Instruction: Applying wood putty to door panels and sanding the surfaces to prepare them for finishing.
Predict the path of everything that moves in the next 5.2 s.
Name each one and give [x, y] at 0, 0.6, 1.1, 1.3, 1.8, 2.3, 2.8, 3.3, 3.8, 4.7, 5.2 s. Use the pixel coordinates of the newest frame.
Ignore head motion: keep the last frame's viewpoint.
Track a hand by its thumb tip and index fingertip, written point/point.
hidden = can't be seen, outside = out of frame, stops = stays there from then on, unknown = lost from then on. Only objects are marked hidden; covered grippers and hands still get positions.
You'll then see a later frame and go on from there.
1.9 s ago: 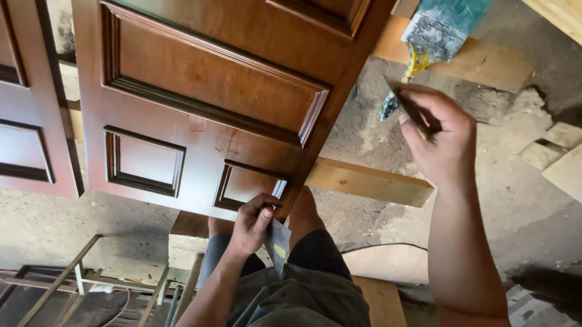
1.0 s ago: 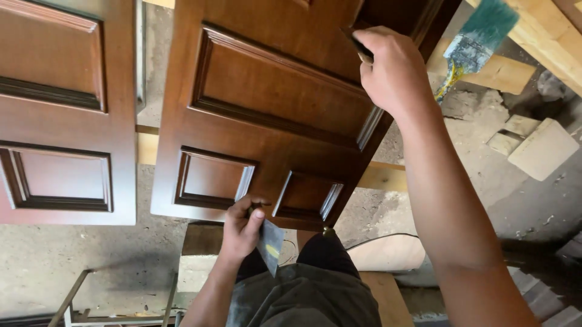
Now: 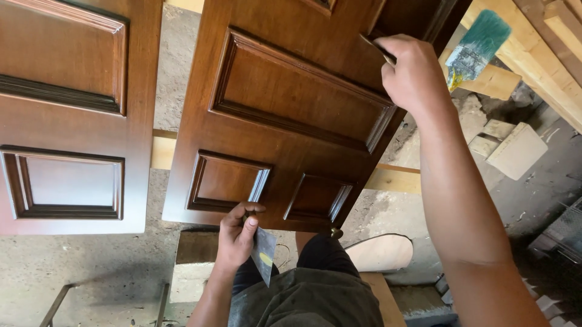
wide metal scraper with a blob of yellow putty: [264, 253] [266, 251] [249, 252] [247, 251] [251, 246] [297, 226] [389, 168] [451, 179] [546, 315] outside outside
smaller dark metal scraper with a wooden grip: [379, 50] [373, 70] [338, 32] [333, 37] [337, 60] [444, 141] [455, 174] [489, 175] outside outside outside
left hand: [255, 218]/[263, 209] [258, 215]/[266, 206] [242, 214]/[252, 207] [240, 214]/[250, 206] [243, 210]/[254, 202] [292, 196]/[298, 187] [376, 163]/[377, 163] [452, 171]/[440, 172] [551, 317]/[530, 319] outside outside
right hand: [392, 62]/[373, 41] [378, 79]/[361, 60] [352, 45]/[331, 30] [340, 49]/[331, 22] [344, 71]/[328, 47] [442, 147]/[447, 128] [449, 183]/[460, 177] [477, 187]/[485, 193] [559, 325]/[565, 322] outside outside

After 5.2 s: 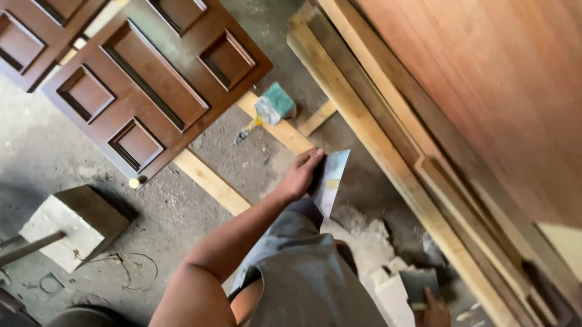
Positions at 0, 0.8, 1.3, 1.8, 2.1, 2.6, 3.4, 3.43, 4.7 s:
wide metal scraper with a blob of yellow putty: [330, 180] [303, 105] [298, 78] [250, 33] [229, 29] [240, 66] [239, 45] [236, 39] outside
smaller dark metal scraper with a wooden grip: [420, 288] [531, 107] [505, 76] outside outside outside outside outside outside
left hand: [322, 152]/[317, 167] [274, 86]/[299, 94] [259, 46]/[283, 67] [216, 16]/[224, 40] [198, 13]/[204, 37] [209, 49]/[218, 65] [202, 34]/[215, 45] [200, 29]/[214, 40] outside
right hand: [425, 294]/[425, 286] [534, 111]/[534, 102] [506, 74]/[523, 64] outside outside outside outside outside outside

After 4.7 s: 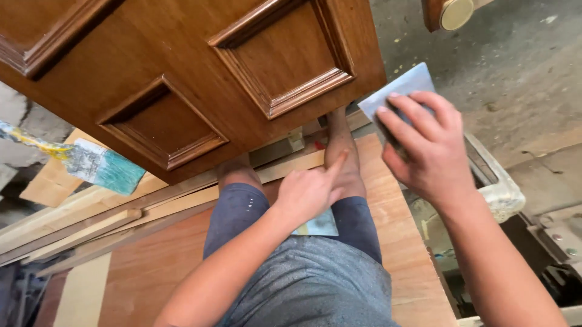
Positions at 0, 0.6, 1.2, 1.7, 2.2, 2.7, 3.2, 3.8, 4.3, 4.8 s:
wide metal scraper with a blob of yellow putty: [316, 222] [298, 218] [296, 215] [296, 211] [294, 211] [291, 212] [324, 214] [481, 178] outside hidden
smaller dark metal scraper with a wooden grip: [398, 102] [396, 99] [390, 91] [386, 85] [385, 99] [390, 124] [442, 163] [571, 119] outside outside
left hand: [343, 192]/[346, 152] [320, 186]/[317, 157] [317, 180]/[311, 153] [315, 177]/[310, 152] [314, 176]/[309, 153] [312, 179]/[307, 155] [361, 169]/[347, 161] outside/[524, 124] unknown
right hand: [391, 135]/[383, 112] [386, 135]/[366, 109] [379, 125]/[357, 97] [375, 120]/[354, 93] [376, 130]/[354, 104] [382, 155]/[369, 130] [434, 170]/[443, 156] [561, 126]/[568, 110] outside outside

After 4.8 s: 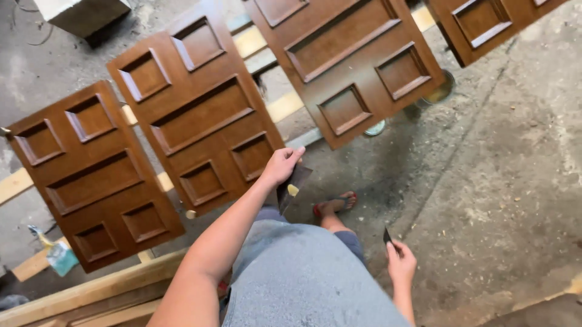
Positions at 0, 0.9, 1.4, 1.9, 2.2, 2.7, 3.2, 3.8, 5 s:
wide metal scraper with a blob of yellow putty: [292, 185] [448, 131] [534, 68] outside outside outside outside outside outside
smaller dark metal scraper with a wooden grip: [389, 240] [538, 156] outside outside outside outside outside outside outside
left hand: [304, 146]/[298, 163] [464, 94]/[453, 111] [546, 28]/[533, 49] outside outside outside outside outside outside
right hand: [390, 239]/[392, 236] [536, 157]/[539, 153] outside outside outside outside outside outside outside

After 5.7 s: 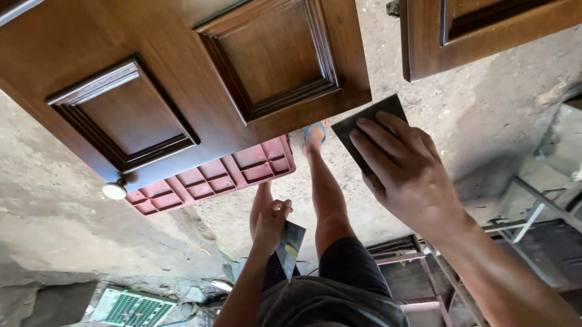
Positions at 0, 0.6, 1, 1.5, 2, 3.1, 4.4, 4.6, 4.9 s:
wide metal scraper with a blob of yellow putty: [289, 245] [285, 251] [278, 212] [269, 197] [269, 196] [282, 206] [453, 158] [438, 146] [397, 195]
smaller dark metal scraper with a wooden grip: [371, 133] [364, 128] [362, 106] [364, 118] [356, 103] [366, 165] [520, 121] [507, 131] [458, 153]
left hand: [290, 200]/[281, 204] [285, 207]/[289, 218] [277, 157]/[282, 136] [268, 135]/[277, 156] [268, 134]/[269, 158] [277, 146]/[287, 134] [432, 119]/[401, 82] [427, 107]/[404, 53] [414, 153]/[413, 117]
right hand: [364, 160]/[356, 136] [362, 147]/[347, 126] [362, 127]/[340, 103] [368, 135]/[339, 118] [360, 123]/[333, 101] [371, 185]/[354, 161] [513, 135]/[514, 115] [499, 145]/[501, 125] [450, 165]/[451, 146]

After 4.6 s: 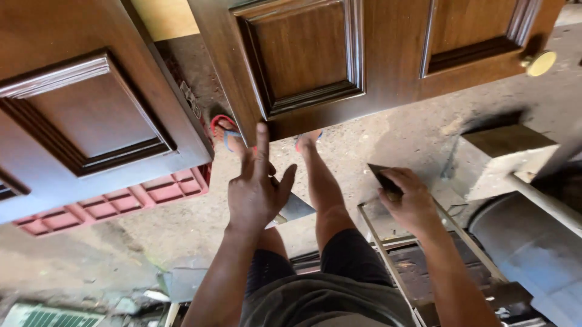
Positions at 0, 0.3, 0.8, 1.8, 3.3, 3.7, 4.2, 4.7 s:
wide metal scraper with a blob of yellow putty: [293, 208] [263, 247] [209, 247] [242, 259] [550, 148] [566, 147] [552, 142] [566, 135]
smaller dark metal scraper with a wooden grip: [385, 180] [341, 199] [313, 209] [458, 191] outside outside outside outside
left hand: [293, 168]/[260, 127] [284, 207]/[282, 175] [224, 212]/[220, 191] [274, 212]/[270, 181] [554, 94]/[528, 79] [573, 74]/[554, 65] [560, 69]/[548, 65] [575, 63]/[564, 59]
right hand: [378, 192]/[381, 174] [335, 209]/[336, 192] [310, 220]/[305, 198] [471, 190]/[502, 154] outside [577, 106]/outside outside outside

